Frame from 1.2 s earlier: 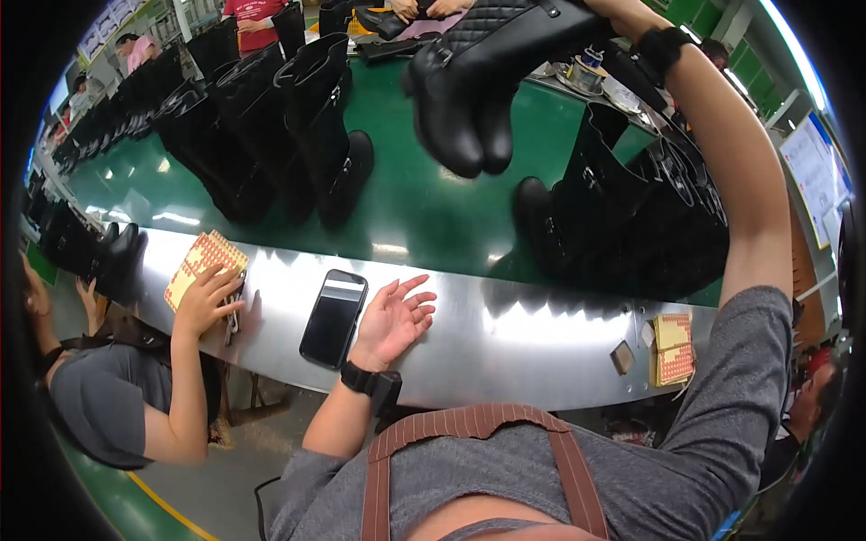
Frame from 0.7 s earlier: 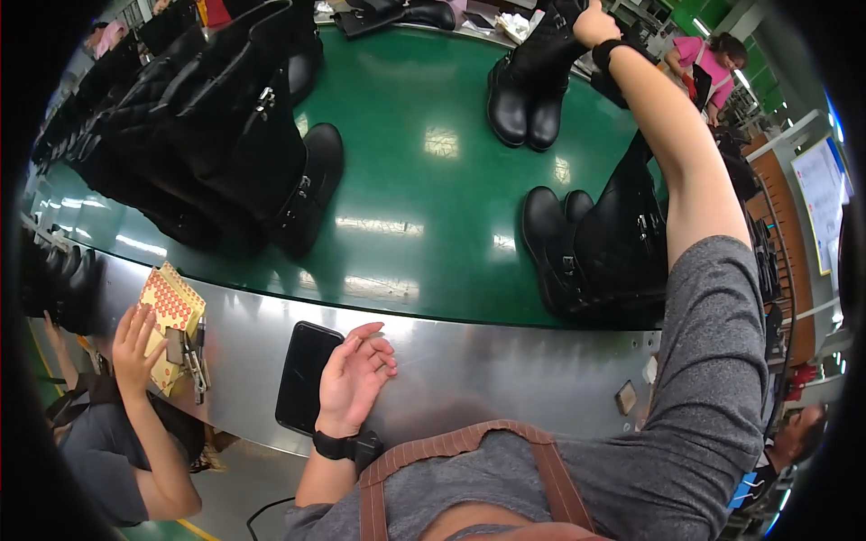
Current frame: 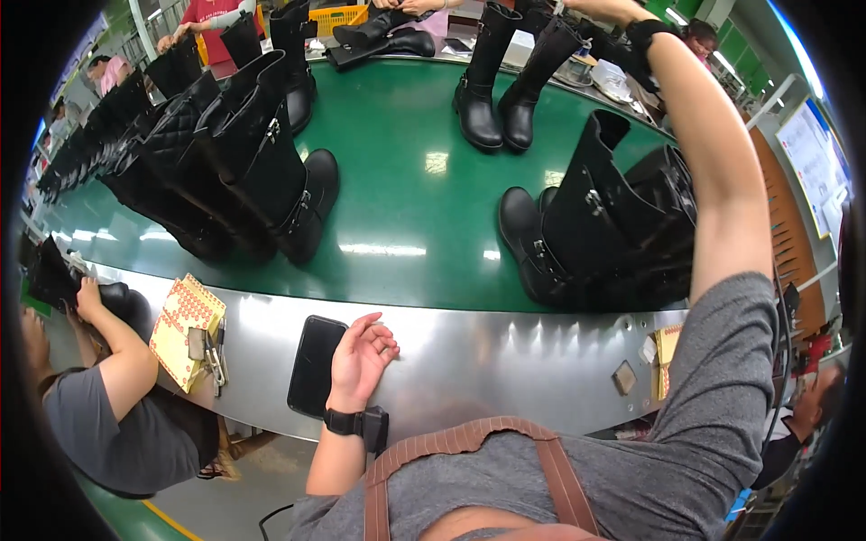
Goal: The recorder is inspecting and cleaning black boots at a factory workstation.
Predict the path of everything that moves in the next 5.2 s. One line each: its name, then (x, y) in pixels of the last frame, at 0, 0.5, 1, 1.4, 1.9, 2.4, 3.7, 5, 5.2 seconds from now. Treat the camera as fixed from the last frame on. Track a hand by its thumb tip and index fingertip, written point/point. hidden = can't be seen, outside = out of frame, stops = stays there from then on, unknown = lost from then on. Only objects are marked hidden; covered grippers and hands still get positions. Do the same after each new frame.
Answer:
tall black buckled boot: (582, 223) (582, 223) (570, 202) (532, 160) (584, 358) (533, 386) (532, 392) (540, 395) (589, 414)
tall black buckled boot: (643, 223) (643, 223) (643, 223) (591, 196) (642, 365) (663, 369) (708, 389) stops
left hand: (359, 323)/(378, 316) (364, 313)/(380, 305) (596, 289)/(579, 242) (565, 195)/(543, 182) (584, 437)/(589, 376) (518, 414)/(465, 446) (500, 426)/(429, 454) (497, 403)/(480, 376) (517, 419)/(472, 383)
right hand: (572, 6)/(583, 15) (687, 334)/(694, 327) (583, 385)/(587, 395) (581, 386)/(587, 398) (529, 408)/(565, 360) (612, 377)/(624, 366) (534, 374)/(529, 359) (625, 387)/(599, 407) (616, 377)/(589, 394)

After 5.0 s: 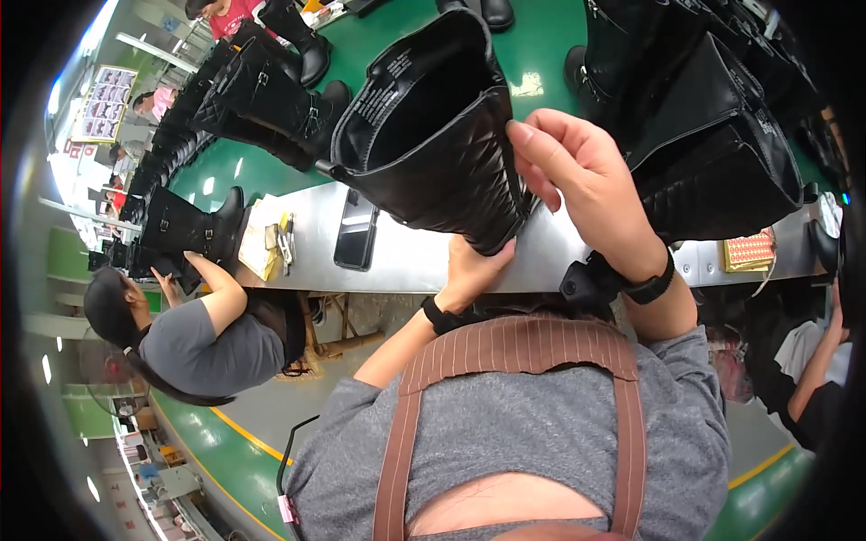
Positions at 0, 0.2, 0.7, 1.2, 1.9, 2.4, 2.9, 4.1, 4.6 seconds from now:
tall black buckled boot: (440, 156) (449, 144) (498, 165) (461, 149) (416, 154) stops
tall black buckled boot: (704, 162) (704, 162) (704, 162) (704, 162) (690, 177) (686, 166) (694, 161) (682, 158) (686, 163)
left hand: (514, 244)/(496, 217) (500, 236)/(430, 185) (472, 122)/(431, 43) (514, 245)/(489, 211) (498, 259)/(476, 268) (605, 236)/(598, 250) (689, 178)/(685, 220) (675, 171)/(659, 182) (675, 159)/(677, 189)
right hand: (519, 128)/(521, 171) (512, 123)/(512, 160) (513, 128)/(508, 154) (523, 106)/(515, 143) (630, 251)/(650, 230) (621, 256)/(628, 234) (608, 261)/(622, 219) (602, 259)/(609, 228) (601, 257)/(611, 224)

